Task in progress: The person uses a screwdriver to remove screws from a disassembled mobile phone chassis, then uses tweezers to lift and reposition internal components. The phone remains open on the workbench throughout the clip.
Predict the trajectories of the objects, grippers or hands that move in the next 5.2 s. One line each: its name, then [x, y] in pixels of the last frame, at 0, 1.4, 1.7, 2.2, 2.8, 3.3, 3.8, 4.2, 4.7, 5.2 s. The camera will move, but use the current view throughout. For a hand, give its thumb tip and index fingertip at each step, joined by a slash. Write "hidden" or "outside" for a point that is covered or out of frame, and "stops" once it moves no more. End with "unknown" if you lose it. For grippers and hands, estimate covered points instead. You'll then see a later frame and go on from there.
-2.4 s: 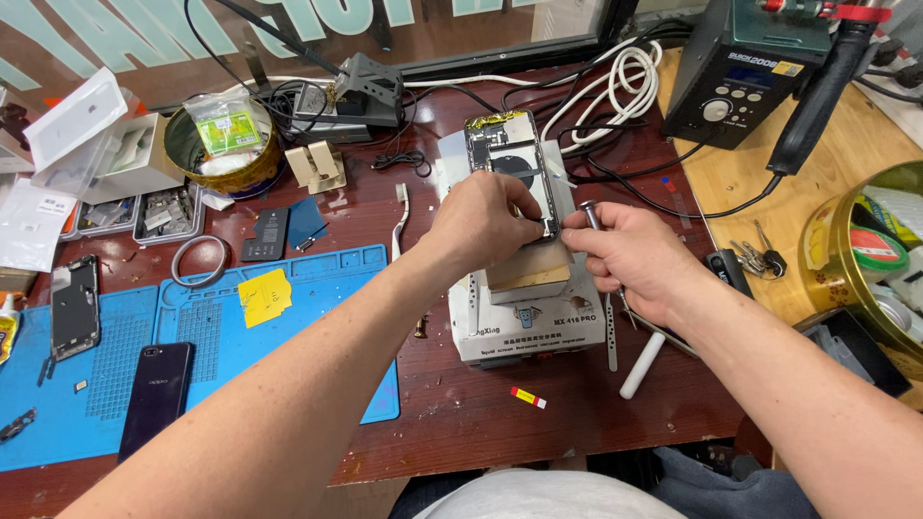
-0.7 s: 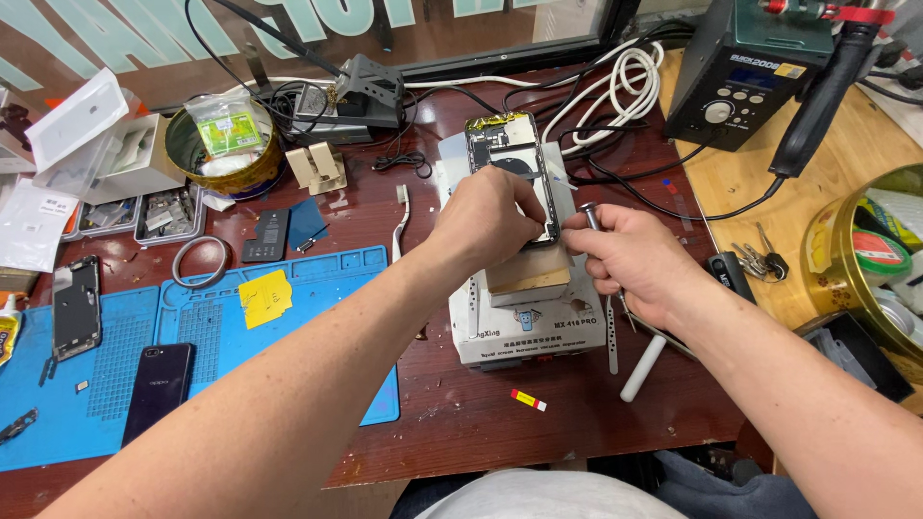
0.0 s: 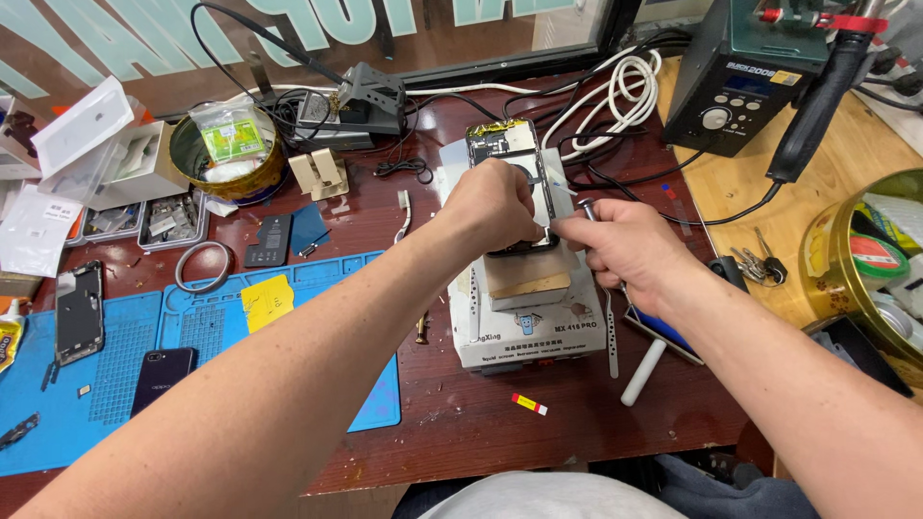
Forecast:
right hand: [558, 227]/[567, 233] [548, 233]/[566, 227] [541, 237]/[564, 230] [546, 231]/[557, 235] [560, 227]/[560, 230] [561, 233]/[561, 225] [558, 234]/[559, 223] [556, 232]/[561, 226] [559, 236]/[553, 228] [585, 243]/[570, 222]

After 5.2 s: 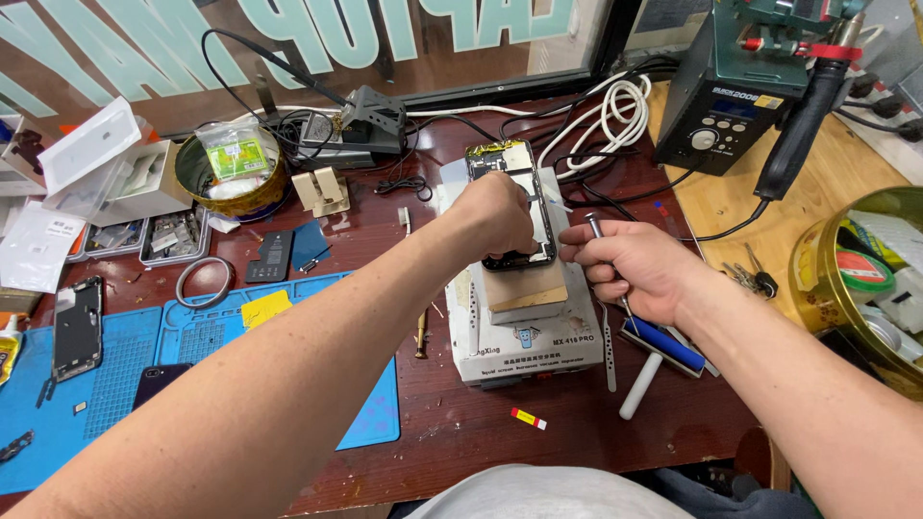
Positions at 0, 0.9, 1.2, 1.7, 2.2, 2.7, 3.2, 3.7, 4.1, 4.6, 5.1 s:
silver precision screwdriver: [610, 267] [607, 267] [606, 267] [606, 264] [601, 260] [600, 257] [615, 249] [631, 180] [600, 171] [596, 181] [588, 195]
left hand: [535, 252]/[517, 240] [528, 255]/[524, 240] [528, 256]/[527, 241] [529, 257]/[531, 246] [529, 251]/[534, 241] [527, 248]/[535, 236] [525, 245]/[536, 235] [494, 191]/[499, 179] [527, 259]/[510, 226] [530, 266]/[522, 244] [532, 267]/[523, 244]
right hand: [581, 259]/[566, 239] [574, 251]/[562, 241] [572, 250]/[560, 241] [567, 252]/[562, 242] [566, 247]/[563, 237] [568, 244]/[562, 234] [596, 208]/[584, 220] [645, 158]/[630, 167] [591, 171]/[626, 92] [585, 189]/[604, 122] [580, 203]/[592, 139]

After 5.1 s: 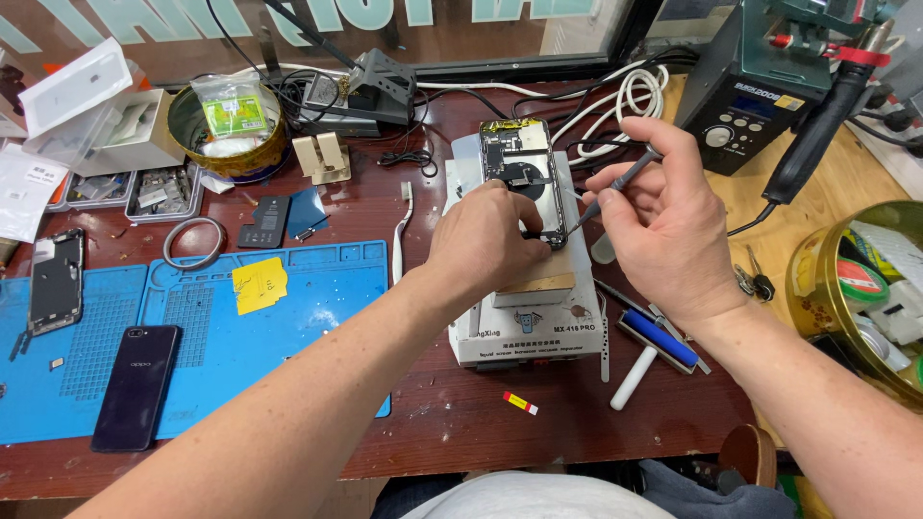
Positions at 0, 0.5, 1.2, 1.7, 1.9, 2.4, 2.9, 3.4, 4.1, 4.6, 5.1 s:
silver precision screwdriver: [614, 186] [595, 195] [597, 192] [599, 193] [598, 188] [600, 193] [604, 184] [613, 186] [632, 186] [630, 187] [626, 190]
left hand: [543, 256]/[535, 231] [536, 256]/[535, 231] [540, 258]/[542, 231] [543, 259]/[545, 231] [543, 261]/[545, 233] [541, 259]/[543, 231] [541, 258]/[543, 230] [541, 258]/[543, 232] [551, 254]/[539, 228] [554, 233]/[537, 228] [551, 227]/[538, 230]
right hand: [605, 193]/[627, 125] [569, 207]/[575, 176] [580, 204]/[573, 166] [572, 205]/[581, 157] [577, 206]/[576, 154] [577, 202]/[583, 145] [602, 192]/[592, 138] [606, 194]/[608, 136] [622, 178]/[657, 123] [629, 176]/[659, 133] [626, 180]/[655, 137]

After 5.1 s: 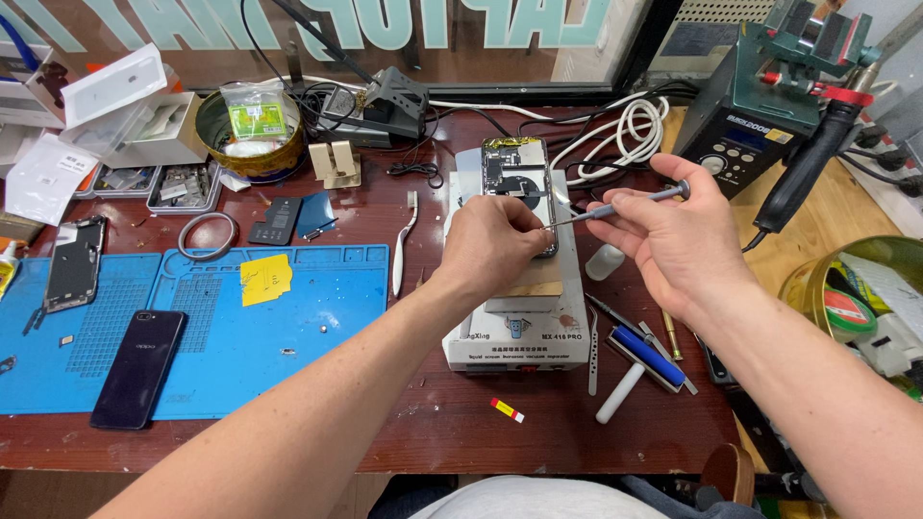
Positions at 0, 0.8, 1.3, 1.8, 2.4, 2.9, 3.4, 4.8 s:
silver precision screwdriver: [622, 205] [619, 167] [620, 167] [623, 169] [615, 200] [609, 208] stops
left hand: [549, 236]/[537, 239] [561, 237]/[549, 241] [565, 239]/[552, 240] [556, 247]/[546, 229] [534, 262]/[540, 246] stops
right hand: [621, 194]/[650, 156] [590, 179]/[685, 95] [595, 180]/[679, 95] [599, 177]/[684, 98] [591, 208]/[602, 199] [582, 215]/[596, 207] stops

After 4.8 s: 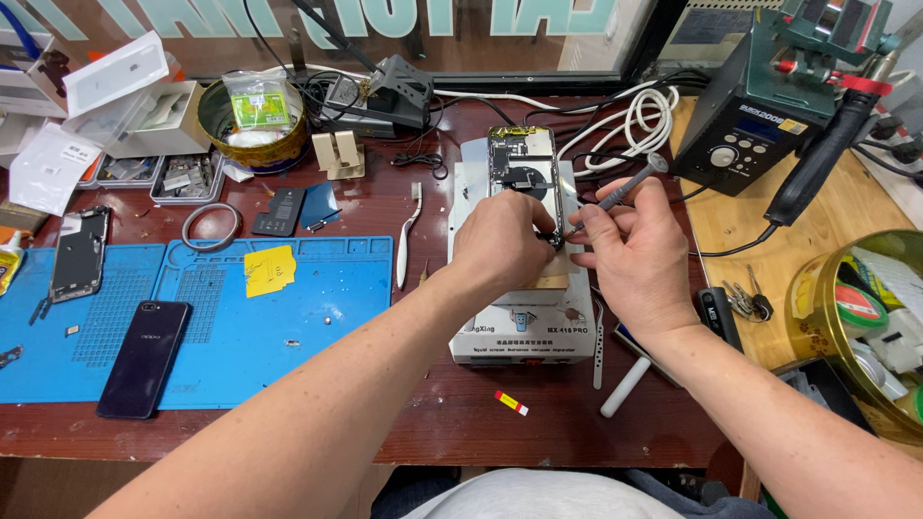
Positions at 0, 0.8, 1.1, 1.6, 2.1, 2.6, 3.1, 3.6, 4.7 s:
silver precision screwdriver: [614, 198] [613, 200] [612, 201] [610, 202] [612, 202] [638, 190] [629, 195] [627, 194] [620, 197]
right hand: [587, 208]/[600, 197] [586, 211]/[599, 200] [583, 211]/[598, 201] [583, 213]/[596, 204] [584, 211]/[597, 201] [619, 188]/[623, 190] [609, 193]/[615, 194] [605, 197]/[610, 191] [597, 202]/[606, 194]

